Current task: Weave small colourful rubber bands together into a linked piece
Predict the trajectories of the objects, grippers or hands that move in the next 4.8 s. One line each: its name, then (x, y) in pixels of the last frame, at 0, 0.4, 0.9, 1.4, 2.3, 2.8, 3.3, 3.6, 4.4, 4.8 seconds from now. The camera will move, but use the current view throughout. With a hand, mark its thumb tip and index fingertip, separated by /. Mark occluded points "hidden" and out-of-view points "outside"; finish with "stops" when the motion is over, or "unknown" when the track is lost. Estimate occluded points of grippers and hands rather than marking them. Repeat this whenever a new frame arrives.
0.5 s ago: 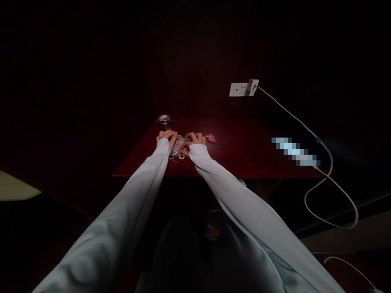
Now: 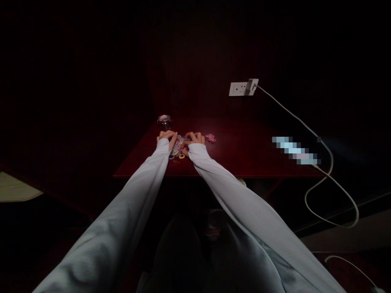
right hand: (181, 149)/(180, 148) (181, 149)/(180, 148) (181, 149)/(181, 149) (186, 141)/(187, 142) (185, 143)/(185, 144) (186, 140)/(186, 142) (181, 141)/(183, 144) stops

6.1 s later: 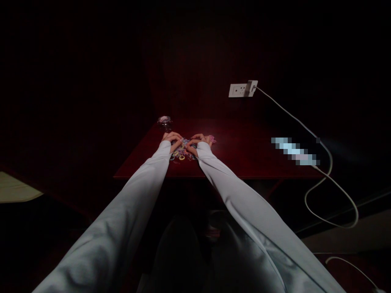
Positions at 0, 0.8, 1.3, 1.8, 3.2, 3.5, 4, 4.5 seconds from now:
small pink rubber band: hidden hidden hidden hidden (192, 141) (209, 138) (212, 139) (212, 140)
left hand: (182, 139)/(180, 144) (181, 139)/(182, 143) (178, 138)/(179, 142) (167, 132)/(169, 136) (181, 139)/(181, 141) stops
right hand: (181, 144)/(185, 147) (183, 145)/(186, 147) (184, 147)/(186, 147) (184, 148)/(185, 148) (190, 141)/(191, 143) (210, 138)/(210, 141) (211, 135)/(213, 141) (212, 137)/(214, 141)

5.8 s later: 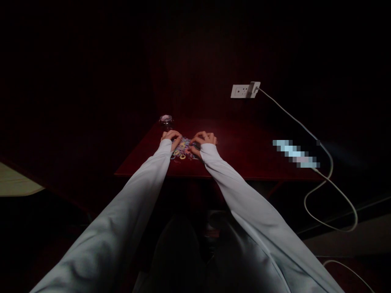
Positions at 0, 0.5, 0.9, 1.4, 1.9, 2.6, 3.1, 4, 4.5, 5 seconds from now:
right hand: (190, 146)/(189, 144) (181, 151)/(182, 151) (183, 152)/(181, 151) (184, 152)/(181, 151) (183, 152)/(181, 151) (184, 151)/(181, 151) (185, 152)/(182, 151) (183, 151)/(180, 150) (180, 151)/(182, 150) (179, 148)/(183, 150)

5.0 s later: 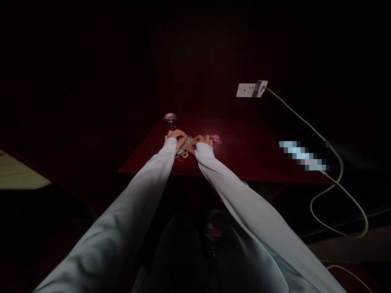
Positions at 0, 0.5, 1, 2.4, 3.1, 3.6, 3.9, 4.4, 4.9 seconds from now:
right hand: (183, 147)/(187, 149) (188, 140)/(188, 144) (186, 142)/(187, 145) (185, 145)/(188, 148) (191, 140)/(192, 145) (194, 140)/(192, 142) (190, 136)/(191, 144) stops

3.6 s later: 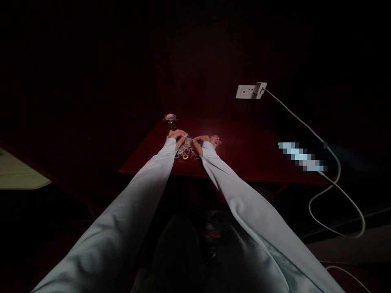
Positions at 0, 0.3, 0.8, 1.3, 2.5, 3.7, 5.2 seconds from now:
small pink rubber band: hidden (191, 139) (190, 140) (191, 140) (198, 141) (200, 139) (219, 139)
right hand: (193, 141)/(192, 143) (190, 136)/(190, 144) (190, 138)/(191, 143) (191, 138)/(192, 143) (198, 141)/(196, 144) (200, 139)/(199, 142) (220, 134)/(220, 141)

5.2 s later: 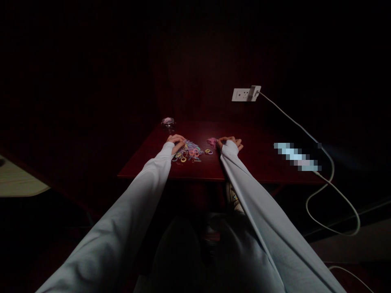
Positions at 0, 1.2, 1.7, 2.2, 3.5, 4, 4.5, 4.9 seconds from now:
left hand: (184, 140)/(183, 147) (184, 141)/(183, 147) (184, 140)/(183, 145) (183, 140)/(183, 146) (179, 131)/(188, 139) (166, 126)/(177, 138) unknown
right hand: (218, 137)/(218, 143) (223, 137)/(221, 144) (226, 138)/(222, 144) (227, 138)/(223, 144) (198, 144)/(199, 150) (190, 157)/(189, 151) (195, 146)/(195, 147) (198, 142)/(196, 144)

